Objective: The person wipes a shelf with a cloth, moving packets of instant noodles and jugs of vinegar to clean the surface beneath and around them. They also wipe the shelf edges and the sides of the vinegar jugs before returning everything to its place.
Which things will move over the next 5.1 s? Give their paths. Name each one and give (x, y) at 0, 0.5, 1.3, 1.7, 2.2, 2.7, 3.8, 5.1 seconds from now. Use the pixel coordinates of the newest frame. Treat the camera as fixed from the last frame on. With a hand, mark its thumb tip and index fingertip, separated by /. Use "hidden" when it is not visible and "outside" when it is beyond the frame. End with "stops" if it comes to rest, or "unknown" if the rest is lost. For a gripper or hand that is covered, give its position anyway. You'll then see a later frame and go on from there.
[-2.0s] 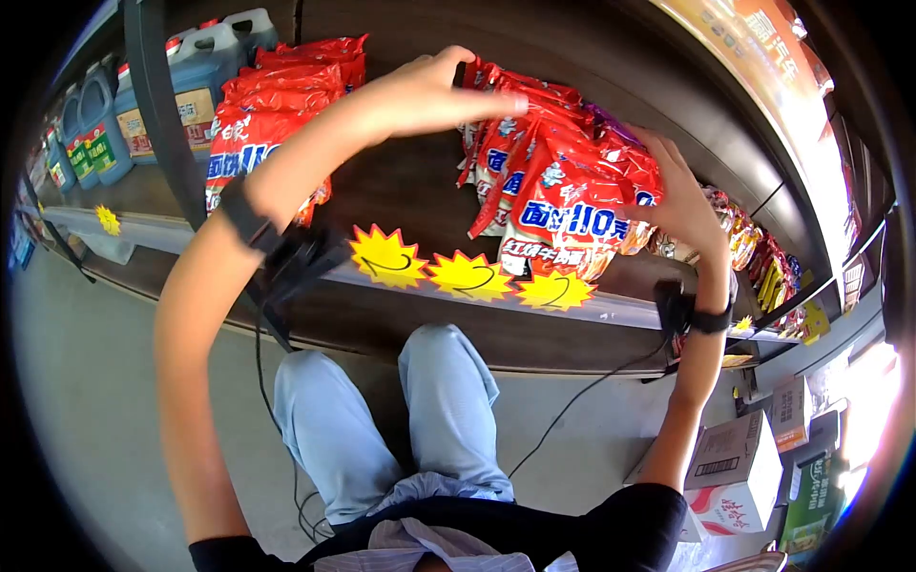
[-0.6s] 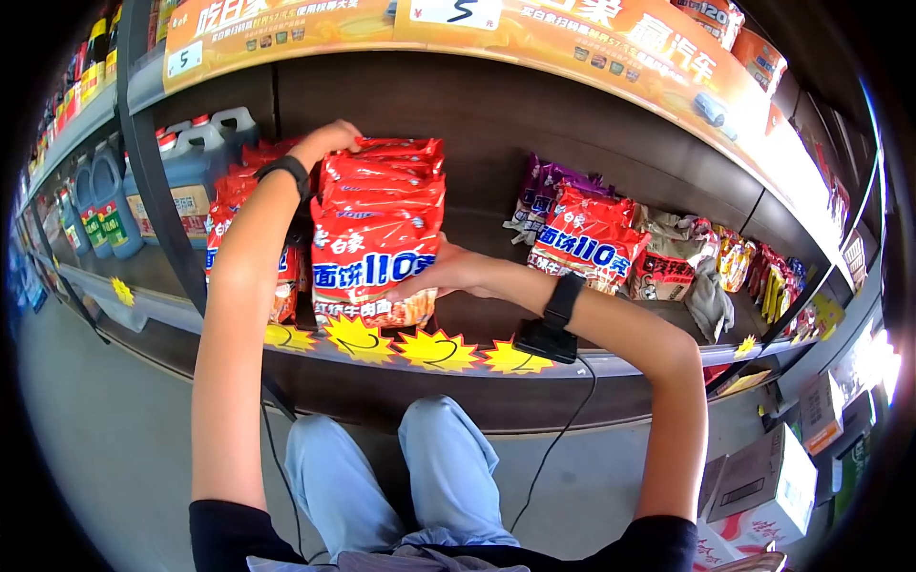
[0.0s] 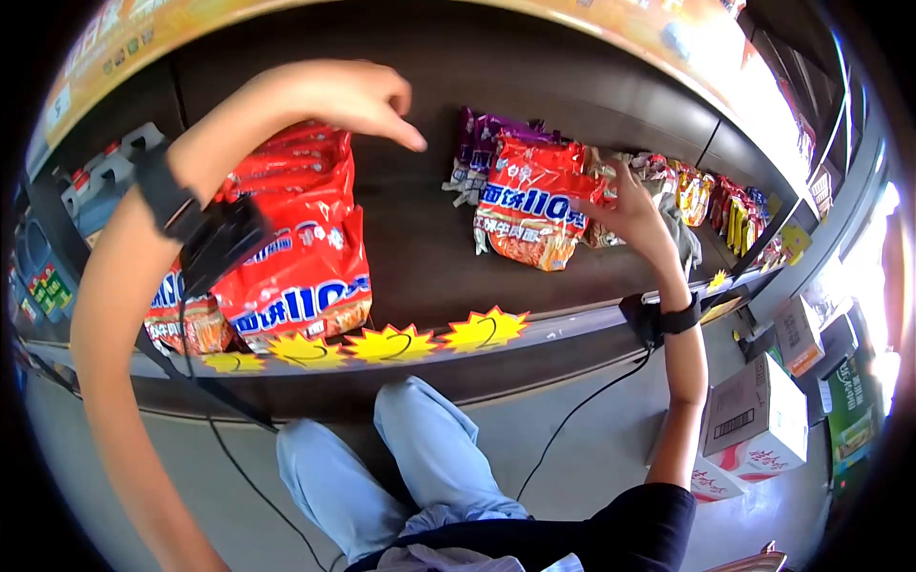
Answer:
small stack of red noodle packets: (535, 203) (530, 205) (404, 174) stops
gray cleaning cloth: (684, 243) (684, 243) (684, 243) (684, 243) (675, 247) (691, 274) (618, 299) (453, 441)
left hand: (388, 144)/(374, 115) (487, 243)/(471, 171) (379, 158)/(353, 111) (406, 185)/(412, 123) (465, 475)/(470, 461) (412, 490)/(413, 485) (467, 464)/(467, 465) (432, 429)/(474, 414)
right hand: (567, 210)/(596, 160) (552, 210)/(578, 155) (427, 188)/(443, 142) (569, 227)/(568, 197) (669, 269)/(677, 249) (710, 276)/(734, 261) (655, 269)/(665, 229) (490, 456)/(480, 440)

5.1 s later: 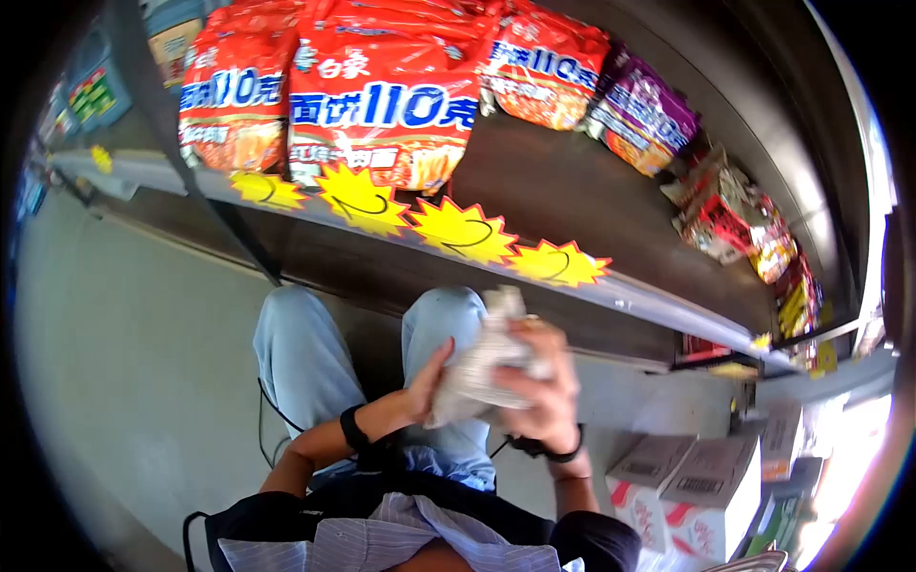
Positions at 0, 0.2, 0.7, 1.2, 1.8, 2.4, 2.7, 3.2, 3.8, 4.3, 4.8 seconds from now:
gray cleaning cloth: (484, 365) (379, 338) (367, 372) (436, 358) (505, 359) (338, 367) (325, 345) (253, 361) (309, 280) (309, 267) (324, 271)
yellow starburst price tag marked 2: (558, 265) (558, 265) (538, 247) (685, 299) (730, 326) (718, 317) stops
yellow starburst price tag marked 2: (462, 232) (462, 232) (462, 232) (462, 232) (462, 232) (573, 263) (610, 277) (603, 281) (603, 281) (603, 281) (517, 255)
yellow starburst price tag marked 2: (362, 199) (362, 199) (362, 199) (362, 199) (362, 199) (362, 199) (362, 199) (333, 200) (342, 206) (365, 210) (365, 210)
left hand: (457, 340)/(504, 340) (357, 316)/(400, 302) (344, 335)/(369, 307) (415, 303)/(437, 297) (464, 332)/(488, 290) (291, 336)/(328, 316) (288, 265)/(313, 285) (212, 322)/(262, 294) (307, 260)/(293, 259) (295, 250)/(287, 248) (301, 240)/(259, 194)
right hand: (524, 399)/(528, 379) (402, 410)/(373, 390) (569, 249)/(584, 217) (698, 301)/(704, 292) (724, 306)/(746, 277) (607, 267)/(599, 247) (632, 270)/(632, 232) (371, 191)/(364, 173) (354, 184)/(342, 169) (623, 246)/(644, 211) (526, 237)/(532, 221)

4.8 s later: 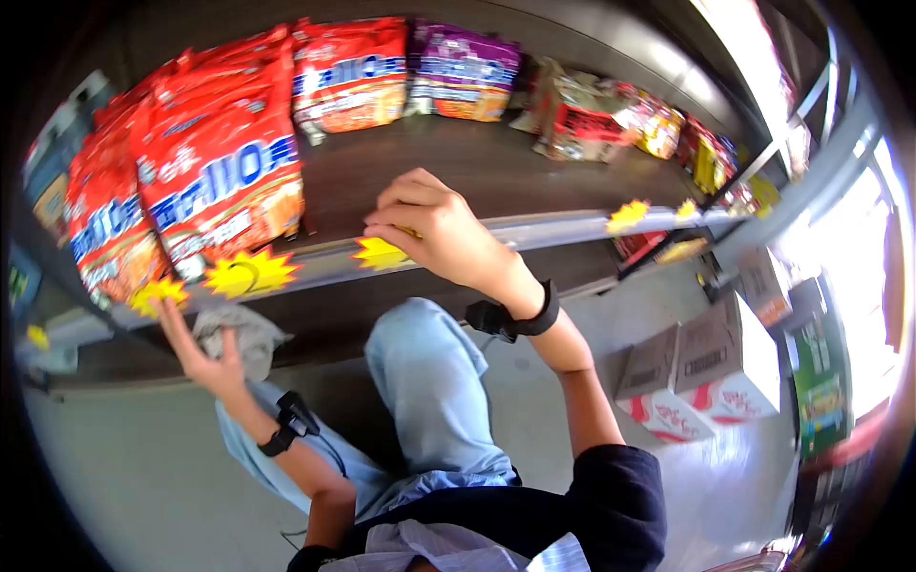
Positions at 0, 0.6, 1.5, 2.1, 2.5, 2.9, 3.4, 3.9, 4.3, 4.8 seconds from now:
gray cleaning cloth: (240, 340) (249, 334) (244, 343) (265, 421) (199, 398) hidden hidden hidden hidden (34, 342)
yellow starburst price tag marked 2: (627, 217) (581, 219) (516, 228) (488, 237) stops
yellow starburst price tag marked 2: (384, 252) (408, 237) stops
left hand: (216, 323)/(166, 297) (209, 327)/(168, 301) (200, 335)/(169, 316) (202, 404)/(237, 414) (151, 414)/(159, 429) unknown
right hand: (382, 233)/(380, 216) (605, 212)/(605, 206) (542, 226)/(544, 193) (292, 440)/(265, 396) (255, 418)/(261, 414) unknown

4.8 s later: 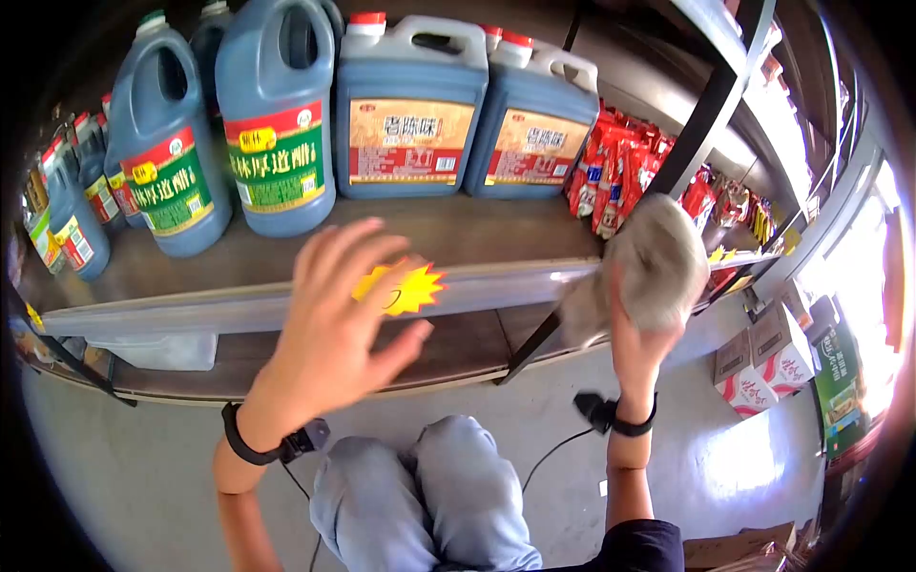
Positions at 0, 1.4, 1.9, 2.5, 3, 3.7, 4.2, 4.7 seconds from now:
gray cleaning cloth: (647, 269) (501, 241) (524, 247) (524, 247) (524, 247) (524, 247) (506, 255) (612, 402)
left hand: (416, 327)/(414, 267) (393, 279)/(364, 286) (389, 277)/(367, 284) (387, 276)/(366, 284) (389, 277)/(367, 285) (387, 276)/(367, 284) (390, 275)/(369, 283) (498, 371)/(501, 353)
right hand: (609, 273)/(641, 238) (487, 270)/(474, 239) (576, 68)/(565, 42) (538, 74)/(530, 51) (533, 72)/(533, 60) (567, 84)/(566, 59) (538, 280)/(539, 245) (639, 375)/(648, 367)

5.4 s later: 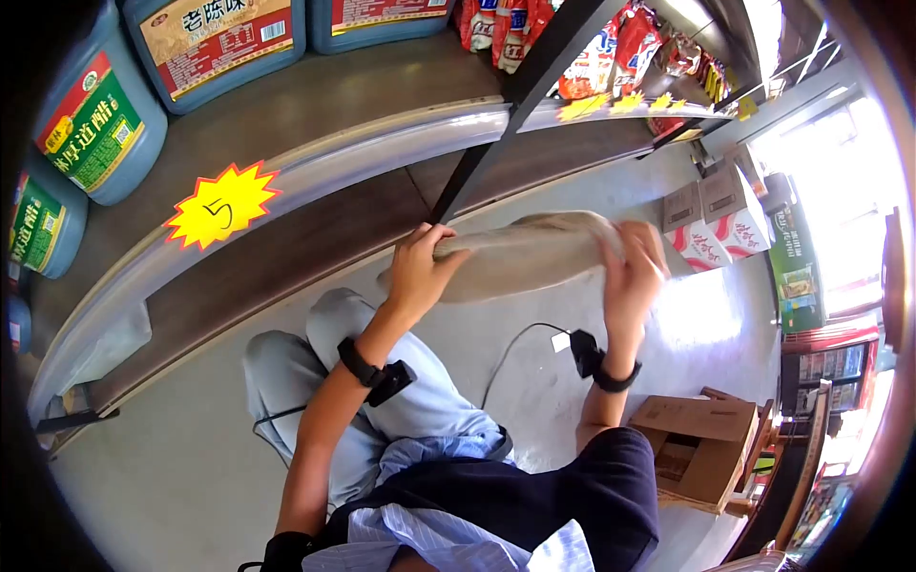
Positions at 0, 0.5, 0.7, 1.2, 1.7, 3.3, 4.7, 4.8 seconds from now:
gray cleaning cloth: (522, 256) (642, 229) (643, 257) (573, 244) (424, 258) (380, 280) (445, 342) (450, 332)
square vinegar jug with red cap: (384, 17) (384, 17) (384, 17) (384, 17) (384, 17) outside (503, 290) (524, 286)
left hand: (462, 250)/(453, 233) (446, 248)/(436, 232) (456, 253)/(444, 233) (498, 315)/(484, 226) (391, 225)/(418, 211) (359, 246)/(397, 219) (426, 283)/(466, 281) (417, 277)/(452, 272)
right hand: (606, 239)/(615, 238) (654, 253)/(654, 251) (705, 236)/(695, 235) (674, 246)/(648, 221) (521, 291)/(552, 235) outside (599, 304)/(611, 285) (587, 272)/(600, 262)

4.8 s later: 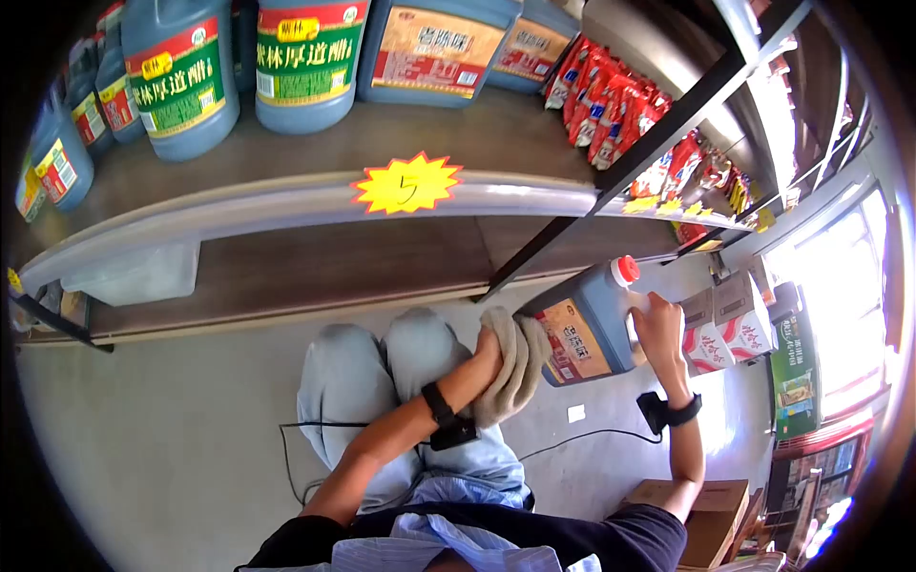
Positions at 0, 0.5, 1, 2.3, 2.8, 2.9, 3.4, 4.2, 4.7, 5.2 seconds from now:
gray cleaning cloth: (511, 366) (476, 326) (498, 337) (467, 295) (484, 339) (485, 397) (451, 346) hidden hidden hidden
square vinegar jug with red cap: (584, 329) (557, 364) (557, 378) stops
square vinegar jug with red cap: (432, 46) (432, 46) (432, 46) (480, 136) (555, 301) (549, 360) (522, 341) stops
left hand: (492, 318)/(520, 319) (456, 278)/(480, 282) (477, 283)/(506, 290) (440, 270)/(473, 265) (455, 304)/(487, 300) (460, 317)/(490, 312) (435, 319)/(458, 319) unknown
right hand: (632, 319)/(642, 313) (576, 372)/(582, 375) (571, 378)/(582, 380) (506, 194)/(550, 163) (609, 361)/(636, 381) (616, 396)/(639, 414) (552, 319)/(570, 342) (596, 253)/(596, 242) outside outside

